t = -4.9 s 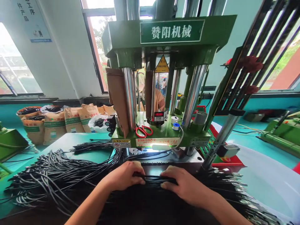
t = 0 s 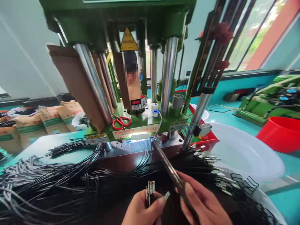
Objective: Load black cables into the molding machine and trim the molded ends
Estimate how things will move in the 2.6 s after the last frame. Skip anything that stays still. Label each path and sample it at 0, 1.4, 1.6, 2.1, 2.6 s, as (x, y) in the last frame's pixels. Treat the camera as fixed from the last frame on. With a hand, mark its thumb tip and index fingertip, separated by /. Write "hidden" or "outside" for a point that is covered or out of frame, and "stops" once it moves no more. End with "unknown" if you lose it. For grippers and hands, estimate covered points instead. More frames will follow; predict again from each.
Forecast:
bunch of black cables with metal connectors: (150, 195) (148, 193) (152, 193) (157, 201) (157, 201)
dark metal fixture bar: (174, 178) (167, 179) (166, 180) (163, 181) hidden
left hand: (166, 196)/(162, 204) (156, 192)/(158, 189) (159, 190)/(159, 192) (167, 202)/(163, 208) (167, 198)/(162, 206)
right hand: (181, 183)/(171, 173) (175, 184)/(170, 175) (174, 185)/(168, 176) (172, 186)/(164, 179) unknown

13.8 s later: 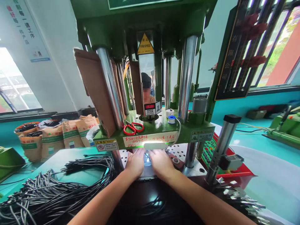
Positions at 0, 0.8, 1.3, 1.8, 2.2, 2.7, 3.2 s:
bunch of black cables with metal connectors: (148, 161) (148, 159) (152, 160) (151, 160) (154, 163) (157, 164) (157, 164)
right hand: (151, 156)/(149, 154) (149, 153)/(150, 151) (152, 152)/(153, 151) (152, 154)/(154, 153) (155, 154)/(157, 153) (162, 154)/(161, 152) unknown

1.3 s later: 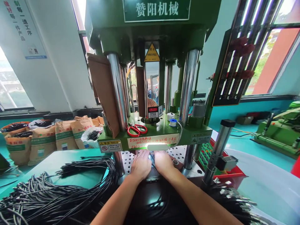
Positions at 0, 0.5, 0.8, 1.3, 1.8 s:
bunch of black cables with metal connectors: (153, 162) (152, 163) (154, 166) (157, 167) (157, 167)
right hand: (152, 155)/(154, 153) (153, 157)/(155, 156) (155, 157)/(157, 156) (162, 156)/(161, 155) unknown

